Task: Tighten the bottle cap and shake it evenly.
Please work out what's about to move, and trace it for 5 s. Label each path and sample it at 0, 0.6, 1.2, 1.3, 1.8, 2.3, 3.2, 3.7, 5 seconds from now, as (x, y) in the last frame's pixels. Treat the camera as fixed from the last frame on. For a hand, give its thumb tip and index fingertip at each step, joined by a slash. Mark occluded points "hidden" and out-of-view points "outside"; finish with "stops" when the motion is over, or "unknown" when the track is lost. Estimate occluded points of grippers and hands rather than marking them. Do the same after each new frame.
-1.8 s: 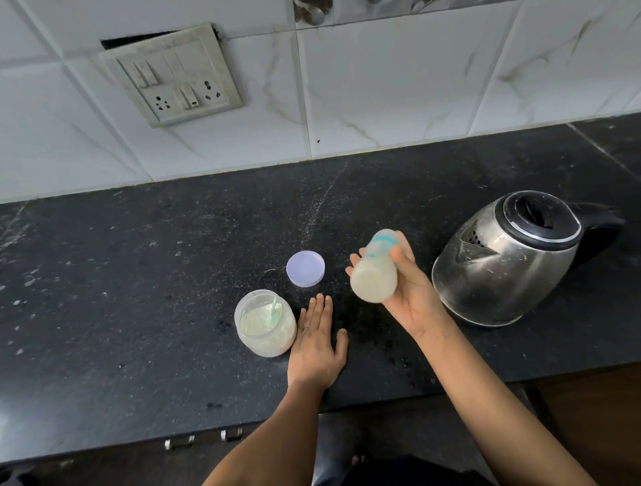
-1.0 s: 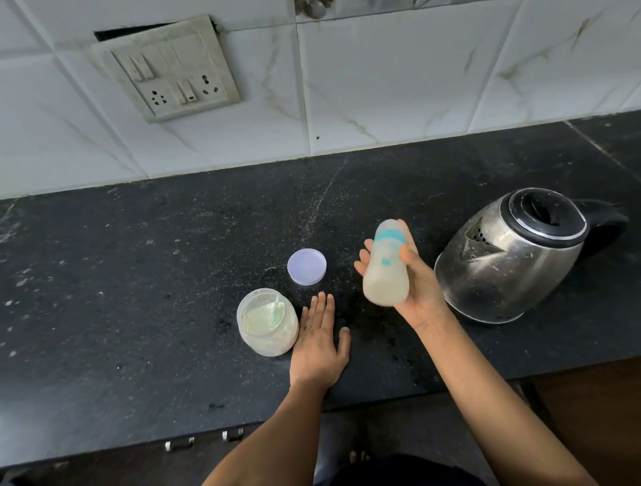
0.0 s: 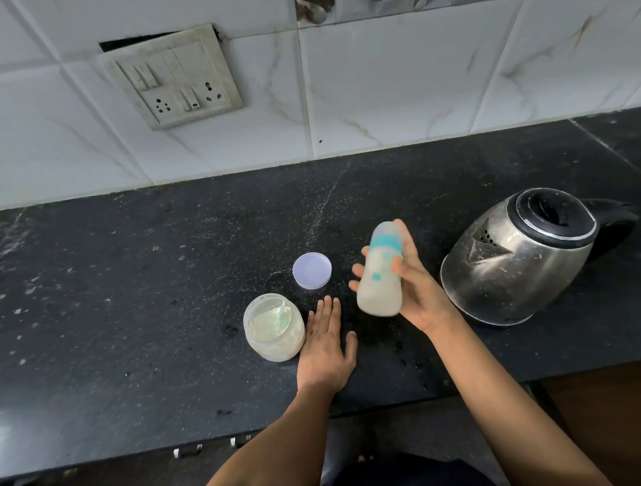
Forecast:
baby bottle with teal collar: (382, 271) (377, 290) (364, 288) (368, 278) (370, 281) (385, 265) (380, 280) (395, 294) (396, 296)
right hand: (387, 262)/(387, 221) (378, 279)/(370, 237) (362, 285)/(367, 235) (364, 270)/(375, 228) (372, 261)/(373, 242) (390, 246)/(384, 237) (380, 262)/(375, 247) (395, 275)/(367, 254) (389, 276)/(362, 254)

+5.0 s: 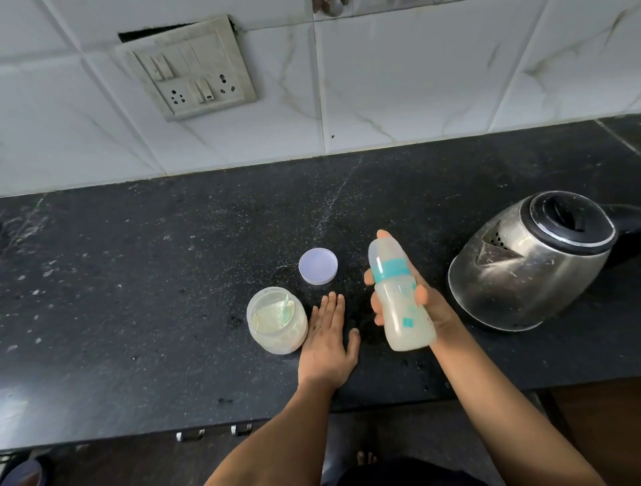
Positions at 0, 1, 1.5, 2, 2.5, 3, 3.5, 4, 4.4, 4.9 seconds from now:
baby bottle with teal collar: (400, 296) (387, 287) (400, 294) (387, 274) (401, 305) (388, 283) (382, 286) (394, 285) (396, 273) (406, 280)
right hand: (393, 275)/(368, 252) (389, 270)/(362, 246) (394, 267)/(359, 267) (403, 258)/(369, 251) (397, 271)/(360, 259) (400, 263)/(359, 263) (387, 264)/(355, 260) (402, 252)/(356, 260) (403, 241)/(370, 249) (407, 244)/(359, 252)

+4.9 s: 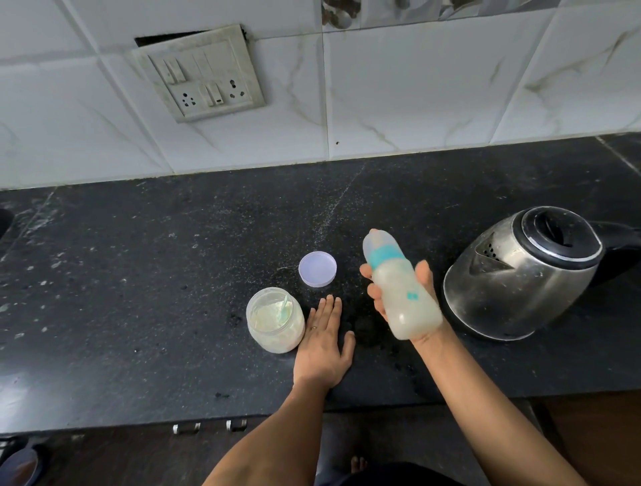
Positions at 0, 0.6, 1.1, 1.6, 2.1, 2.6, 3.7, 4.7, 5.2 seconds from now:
baby bottle with teal collar: (401, 286) (403, 289) (379, 280) (401, 304) (393, 298) (397, 291) (405, 281) (392, 274) (402, 281)
right hand: (402, 251)/(357, 257) (405, 258)/(366, 264) (401, 265)/(364, 262) (386, 272)/(365, 271) (395, 272)/(355, 272) (399, 268)/(362, 266) (417, 259)/(384, 258) (407, 255)/(390, 258) (415, 275)/(381, 251)

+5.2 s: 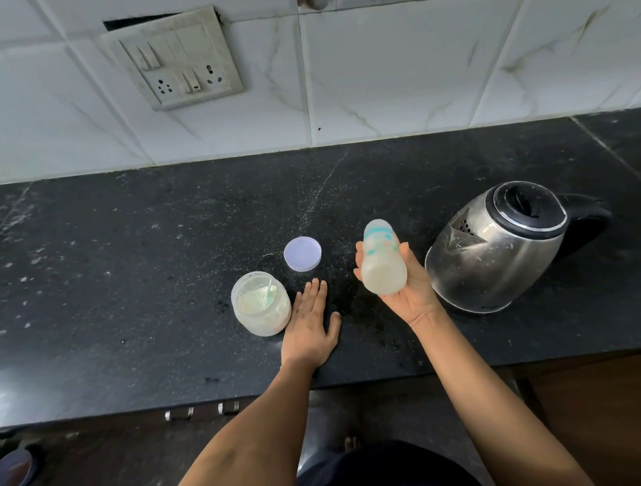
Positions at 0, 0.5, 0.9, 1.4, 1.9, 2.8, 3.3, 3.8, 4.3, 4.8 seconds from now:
baby bottle with teal collar: (382, 259) (377, 261) (380, 264) (377, 242) (373, 255) (375, 248) (363, 262) (383, 263) (383, 262) (375, 249)
right hand: (392, 250)/(363, 231) (393, 248)/(364, 234) (391, 245)/(359, 226) (396, 222)/(365, 228) (384, 225)/(373, 235) (388, 243)/(362, 224) (371, 259)/(356, 224) (389, 252)/(370, 226) (385, 247)/(366, 222) (383, 238)/(367, 213)

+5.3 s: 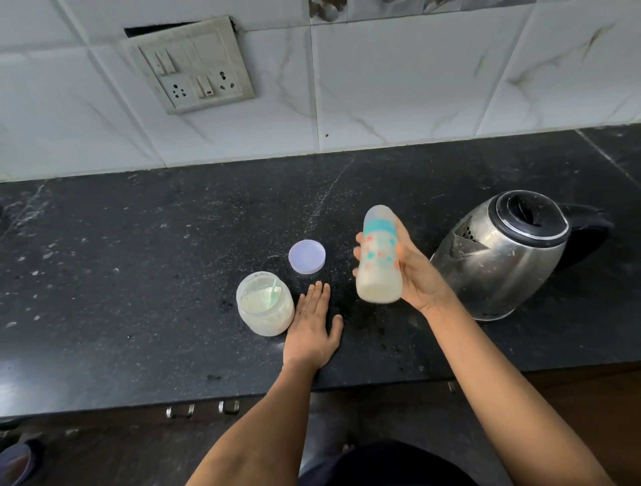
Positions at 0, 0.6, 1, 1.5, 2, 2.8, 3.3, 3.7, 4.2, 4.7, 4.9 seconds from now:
baby bottle with teal collar: (380, 256) (379, 273) (372, 256) (368, 257) (369, 253) (375, 264) (383, 268) (383, 258) (372, 274) (371, 245) (372, 250)
right hand: (384, 249)/(369, 216) (378, 261)/(368, 215) (380, 251)/(371, 220) (376, 251)/(369, 222) (376, 247)/(367, 220) (379, 253)/(363, 226) (383, 249)/(365, 230) (392, 246)/(362, 235) (378, 251)/(347, 245) (377, 235)/(361, 242) (379, 235)/(362, 233)

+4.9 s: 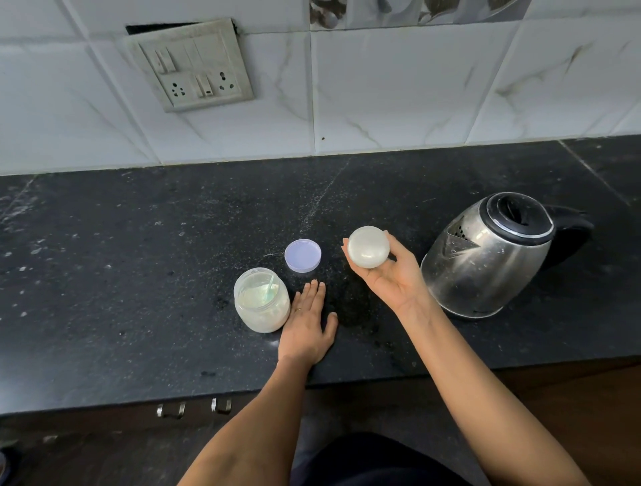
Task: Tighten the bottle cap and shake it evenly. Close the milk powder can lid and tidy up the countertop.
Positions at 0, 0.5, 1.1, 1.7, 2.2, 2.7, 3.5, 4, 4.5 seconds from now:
baby bottle with teal collar: (369, 248) (373, 264) (383, 268) (375, 269) (368, 262) (367, 274) (368, 268) stops
round lavender lid: (302, 256) (302, 256) (302, 256) (302, 256) (302, 256) (302, 256) (299, 255) (293, 243) (270, 271)
left hand: (332, 308)/(320, 279) (332, 309)/(320, 278) (331, 309)/(320, 279) (331, 309)/(320, 280) (331, 309)/(319, 279) (332, 310)/(319, 279) (289, 314)/(224, 276) (279, 314)/(248, 277) (284, 307)/(251, 266)
right hand: (376, 233)/(359, 231) (377, 246)/(353, 233) (395, 254)/(363, 241) (370, 248)/(369, 235) (364, 270)/(368, 236) (372, 288)/(366, 248) (302, 278)/(294, 237) (280, 262)/(288, 231) (263, 298)/(264, 251)

